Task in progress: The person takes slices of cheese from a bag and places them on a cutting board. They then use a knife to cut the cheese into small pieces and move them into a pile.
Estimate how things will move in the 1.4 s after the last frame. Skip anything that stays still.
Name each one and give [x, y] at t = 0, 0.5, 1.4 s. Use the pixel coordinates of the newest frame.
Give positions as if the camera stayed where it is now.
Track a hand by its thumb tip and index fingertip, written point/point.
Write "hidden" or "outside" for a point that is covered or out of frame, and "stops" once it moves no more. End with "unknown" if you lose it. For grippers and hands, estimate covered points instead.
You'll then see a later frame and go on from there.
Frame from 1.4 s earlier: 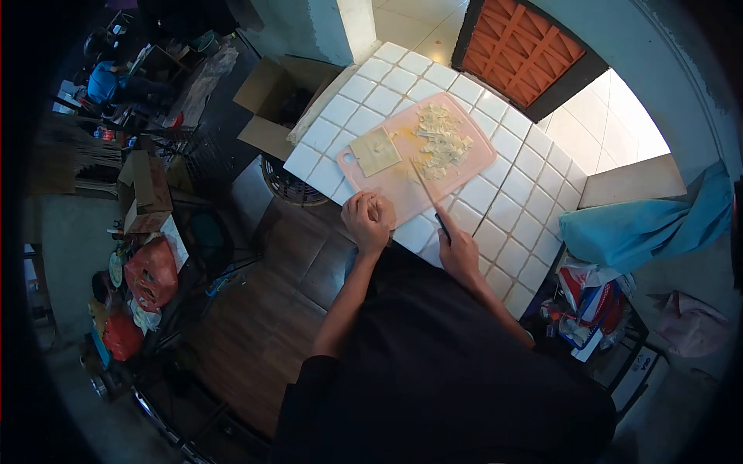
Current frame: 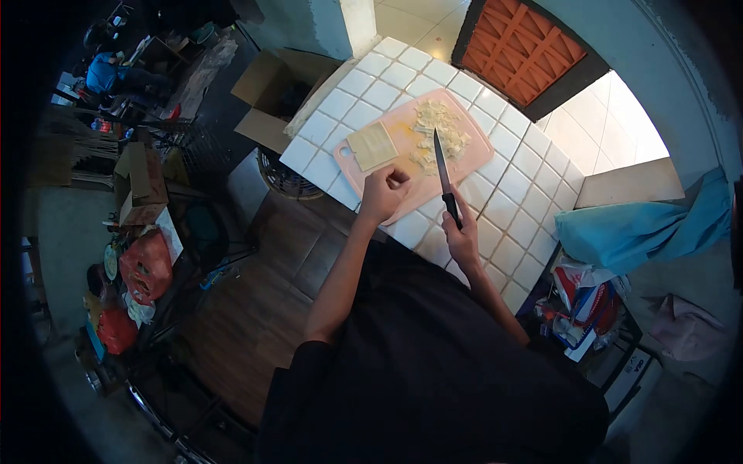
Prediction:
black-handled kitchen knife: [445, 181] [426, 201] [429, 198]
right hand: [446, 216]/[452, 189] [438, 234]/[437, 205] [440, 228]/[436, 200]

